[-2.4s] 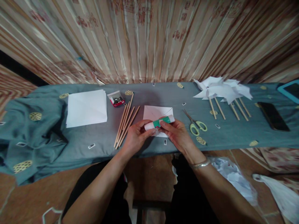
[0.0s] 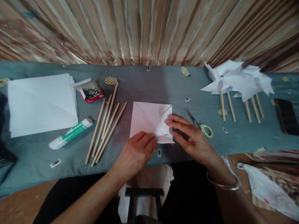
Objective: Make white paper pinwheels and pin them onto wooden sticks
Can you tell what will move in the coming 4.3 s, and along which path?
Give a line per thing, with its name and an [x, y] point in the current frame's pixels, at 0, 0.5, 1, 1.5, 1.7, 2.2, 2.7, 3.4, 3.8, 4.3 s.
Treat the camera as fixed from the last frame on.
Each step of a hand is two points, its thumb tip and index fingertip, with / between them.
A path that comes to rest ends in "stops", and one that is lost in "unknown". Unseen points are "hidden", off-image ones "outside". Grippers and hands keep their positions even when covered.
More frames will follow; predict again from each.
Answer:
white paper pinwheel sheet: [152, 122] [153, 130] [152, 130] [153, 130] [152, 129] [152, 129] [152, 129] [152, 128] [153, 130] [148, 134]
left hand: [157, 145]/[158, 142] [153, 155]/[156, 152] [152, 156]/[158, 148] [151, 154]/[157, 147] [151, 154]/[156, 147] [152, 154]/[157, 148] [151, 155]/[157, 148] [152, 154]/[156, 150] [153, 153]/[155, 149] [126, 141]/[136, 134]
right hand: [174, 132]/[165, 125] [165, 144]/[165, 145] [160, 138]/[158, 140] [160, 137]/[160, 140] [160, 137]/[160, 140] [160, 137]/[159, 141] [160, 138]/[154, 137] [156, 140]/[148, 136] [176, 124]/[168, 112] [172, 142]/[168, 138]

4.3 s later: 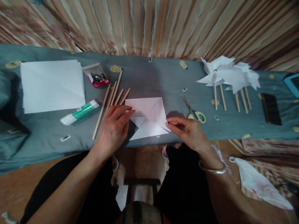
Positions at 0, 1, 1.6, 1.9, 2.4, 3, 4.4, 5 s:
left hand: [129, 119]/[138, 114] [146, 139]/[150, 134] [147, 138]/[149, 136] [148, 139]/[150, 135] [148, 140]/[151, 135] [148, 140]/[151, 136] [148, 139]/[150, 138] [146, 139]/[149, 133]
right hand: [169, 125]/[166, 122] [158, 127]/[154, 126] [159, 130]/[157, 130] [154, 125]/[154, 125] [152, 123]/[152, 125] [153, 123]/[153, 124] [148, 123]/[139, 119] [163, 119]/[152, 112]

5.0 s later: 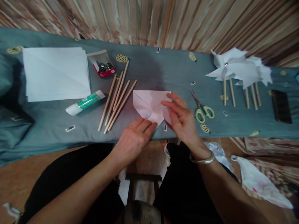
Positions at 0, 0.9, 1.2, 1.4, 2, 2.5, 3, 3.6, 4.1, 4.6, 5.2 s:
white paper pinwheel sheet: [152, 110] [150, 102] [147, 103] [154, 106] [164, 109] [163, 107] [161, 106] stops
left hand: [152, 132]/[156, 125] [158, 130]/[163, 122] [157, 131]/[160, 122] [155, 131]/[159, 125] [165, 129]/[167, 123] [163, 129]/[166, 126] [162, 131]/[168, 125] [163, 130]/[166, 127] stops
right hand: [171, 112]/[159, 104] [168, 93]/[166, 79] [166, 99]/[166, 89] [174, 110]/[173, 103] [186, 123]/[172, 119] [174, 121]/[172, 120] [169, 115]/[163, 114] [166, 113]/[164, 110] [166, 112]/[164, 109] [165, 112]/[164, 109] [165, 114]/[161, 111]

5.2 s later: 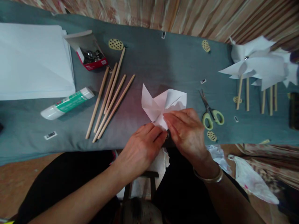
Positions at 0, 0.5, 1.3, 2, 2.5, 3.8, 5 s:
white paper pinwheel sheet: [163, 110] [163, 110] [164, 110] [165, 111] [163, 115] [158, 118] [157, 117]
left hand: [165, 142]/[167, 137] [165, 141]/[167, 137] [163, 138]/[162, 137] [162, 136]/[162, 133] [140, 119]/[150, 113] [157, 145]/[164, 136] [156, 144]/[159, 137]
right hand: [167, 120]/[163, 116] [167, 121]/[162, 114] [165, 120]/[160, 118] [195, 109]/[181, 101] [192, 114]/[186, 104] [167, 129]/[166, 129] [165, 127]/[159, 128]

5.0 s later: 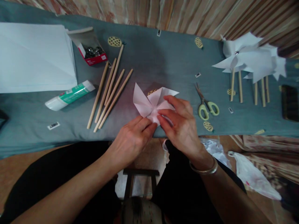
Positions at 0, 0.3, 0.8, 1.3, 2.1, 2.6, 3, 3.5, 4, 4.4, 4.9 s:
white paper pinwheel sheet: [155, 108] [155, 108] [154, 107] [154, 108] [152, 108] [151, 107] [151, 107] [148, 106] [146, 107] [143, 103] [141, 102]
left hand: [154, 132]/[157, 127] [154, 132]/[157, 128] [154, 132]/[156, 128] [153, 132]/[156, 128] [128, 120]/[136, 116] [122, 106]/[130, 100] [122, 105]/[125, 98] [141, 110]/[136, 97] [150, 114]/[146, 110] [152, 113]/[147, 102] [144, 108]/[144, 97]
right hand: [162, 116]/[157, 117] [163, 118]/[152, 114] [165, 117]/[155, 112] [162, 118]/[153, 112] [160, 122]/[149, 111] [159, 122]/[151, 111] [159, 120]/[151, 111] [161, 116]/[149, 107] [159, 124]/[148, 110] [156, 128]/[143, 109] [154, 130]/[138, 108]

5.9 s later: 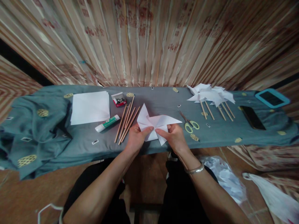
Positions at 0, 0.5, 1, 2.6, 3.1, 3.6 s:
white paper pinwheel sheet: [155, 127] [155, 127] [158, 128] [156, 127] [151, 124] [85, 101]
left hand: [155, 128]/[152, 124] [155, 128]/[152, 125] [160, 138]/[157, 132] [157, 130]/[155, 127] [151, 125]/[147, 121] [90, 104]/[84, 101]
right hand: [154, 129]/[156, 122] [155, 128]/[156, 123] [157, 128]/[158, 124] [156, 128]/[158, 124] [163, 121]/[161, 117] [129, 111]/[127, 111]

